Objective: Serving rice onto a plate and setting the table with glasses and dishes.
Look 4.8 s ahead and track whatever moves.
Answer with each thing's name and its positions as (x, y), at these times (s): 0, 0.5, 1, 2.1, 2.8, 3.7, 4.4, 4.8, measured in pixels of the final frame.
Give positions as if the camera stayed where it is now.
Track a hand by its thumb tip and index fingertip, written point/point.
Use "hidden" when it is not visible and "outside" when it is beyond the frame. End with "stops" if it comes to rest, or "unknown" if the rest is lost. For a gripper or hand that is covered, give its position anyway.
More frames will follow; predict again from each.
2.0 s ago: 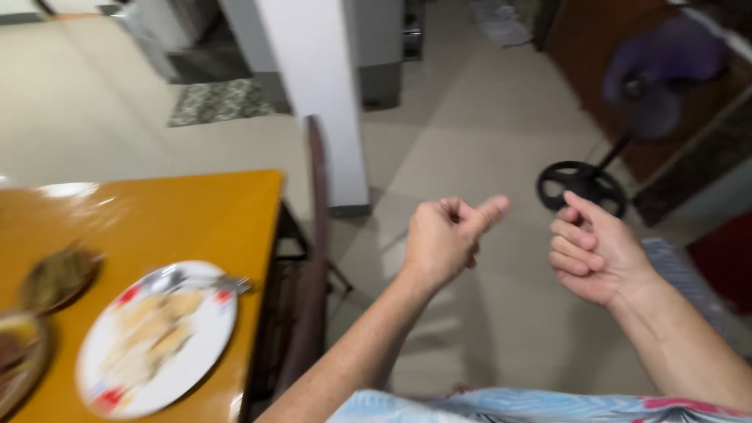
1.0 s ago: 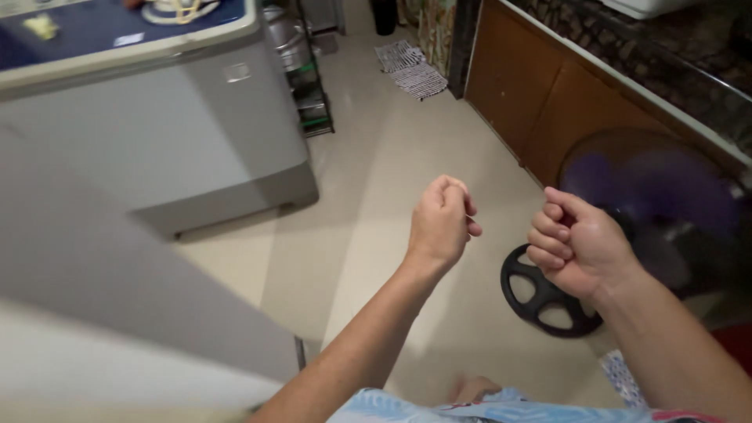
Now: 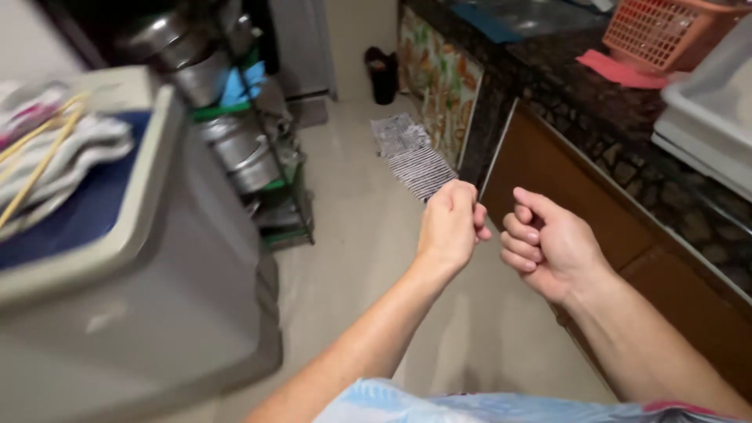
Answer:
left hand: (464, 187)/(480, 204) (483, 45)/(483, 71) outside/(477, 8) outside outside outside outside outside
right hand: (523, 194)/(531, 220) (514, 53)/(516, 66) outside outside outside outside outside outside

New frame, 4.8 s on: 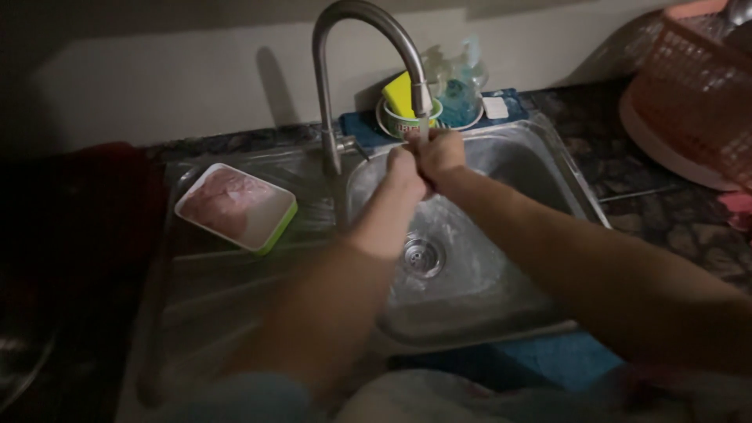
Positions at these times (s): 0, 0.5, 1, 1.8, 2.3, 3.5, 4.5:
metal faucet lever: (355, 146) (355, 146) (355, 146) (355, 146) (355, 146) (346, 118) (350, 140)
left hand: (413, 137)/(433, 132) (403, 128)/(420, 135) (393, 140)/(401, 146) (425, 134)/(423, 138) (401, 129)/(419, 135) (342, 125)/(348, 129) (468, 226)/(465, 201)
right hand: (407, 134)/(409, 138) (410, 153)/(406, 149) (398, 182)/(393, 181) (399, 180)/(396, 172) (405, 139)/(401, 153) (427, 172)/(431, 174) (444, 231)/(450, 225)

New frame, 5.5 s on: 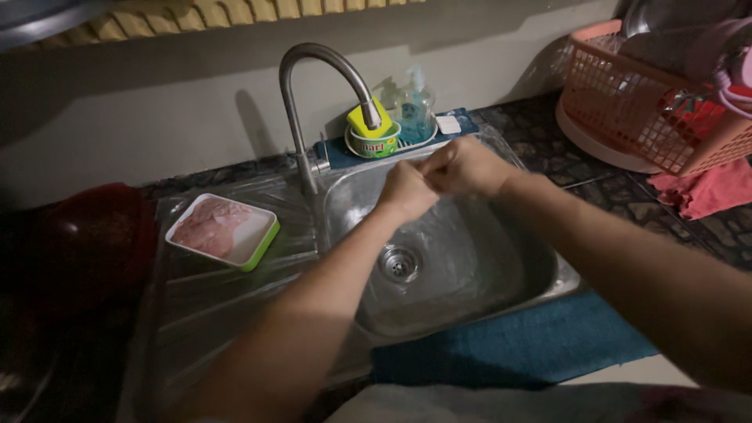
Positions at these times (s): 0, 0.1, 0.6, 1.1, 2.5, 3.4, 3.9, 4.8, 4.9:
left hand: (447, 188)/(441, 175) (447, 185)/(441, 171) (474, 253)/(477, 220) (640, 251)/(642, 179) unknown
right hand: (432, 182)/(418, 179) (438, 182)/(428, 174) (508, 241)/(513, 227) (661, 262)/(685, 216) unknown

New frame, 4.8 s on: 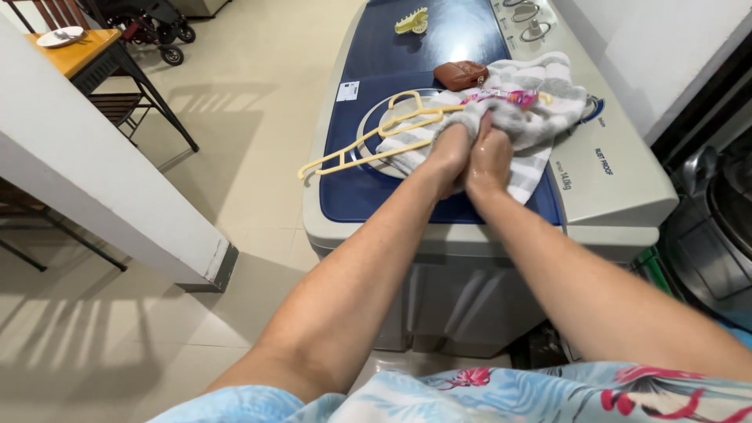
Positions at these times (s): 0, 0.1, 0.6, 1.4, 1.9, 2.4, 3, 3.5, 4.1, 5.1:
gray and white striped towel: (511, 118) (509, 115) (501, 114) (504, 162) hidden hidden hidden hidden hidden hidden
left hand: (475, 119)/(483, 141) (471, 120)/(489, 122) (449, 127)/(453, 137) (312, 199)/(358, 183) outside unknown
right hand: (478, 114)/(476, 136) (486, 109)/(472, 120) (513, 120)/(440, 125) (381, 189)/(384, 173) outside/(124, 422) unknown

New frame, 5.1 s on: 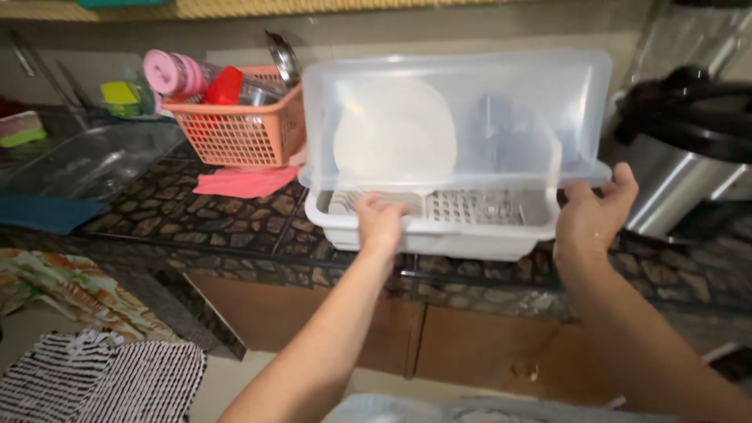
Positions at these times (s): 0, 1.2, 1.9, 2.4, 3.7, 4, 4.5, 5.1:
translucent dish rack lid: (456, 123) outside outside outside outside outside outside outside
left hand: (406, 205)/(382, 191) (358, 35)/outside (371, 64)/(349, 54) (395, 67)/(384, 61) (468, 40)/outside (466, 12)/outside outside (410, 43)/(397, 2)
right hand: (572, 184)/(618, 166) (533, 66)/(575, 43) (516, 57)/(547, 44) (525, 56)/(541, 48) (525, 24)/outside outside outside outside

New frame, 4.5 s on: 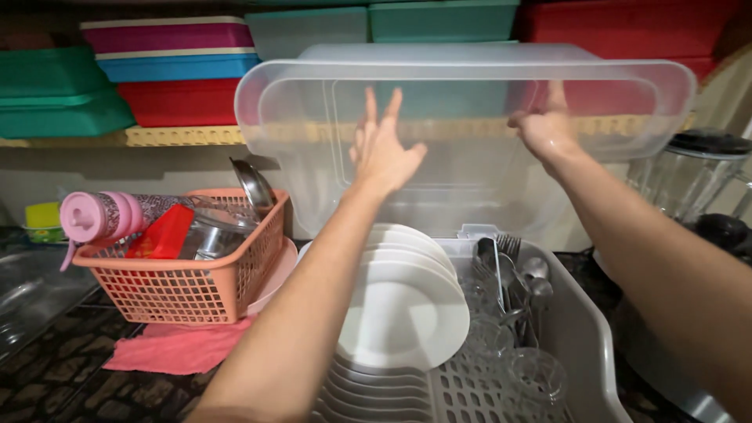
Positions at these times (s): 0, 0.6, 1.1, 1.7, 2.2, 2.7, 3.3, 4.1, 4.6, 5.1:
translucent dish rack lid: (452, 135) (447, 120) (424, 124) (430, 124) (418, 187) stops
clear patterned drinking glass: (533, 381) (533, 381) (533, 381) (533, 381) (533, 381) (533, 369) (511, 380) (463, 372) (449, 370) (483, 372)
clear patterned drinking glass: (486, 342) (486, 342) (486, 342) (486, 342) (486, 342) (486, 342) (486, 342) (503, 339) (508, 360) (587, 395)
left hand: (425, 150)/(397, 88) (398, 186)/(380, 141) (401, 187)/(384, 146) (406, 196)/(389, 155) (471, 219)/(467, 203) (513, 373)/(516, 368) (481, 344)/(551, 399) (482, 390)/(466, 376) (458, 385)/(459, 377) (489, 400)/(486, 380)
right hand: (517, 121)/(549, 71) (488, 138)/(511, 90) (498, 175)/(503, 138) (500, 225)/(486, 205) (560, 285)/(566, 279) (513, 396)/(566, 352) (495, 419)/(548, 351) (510, 352)/(526, 343) (482, 366)/(550, 354) (631, 381)/(579, 376)

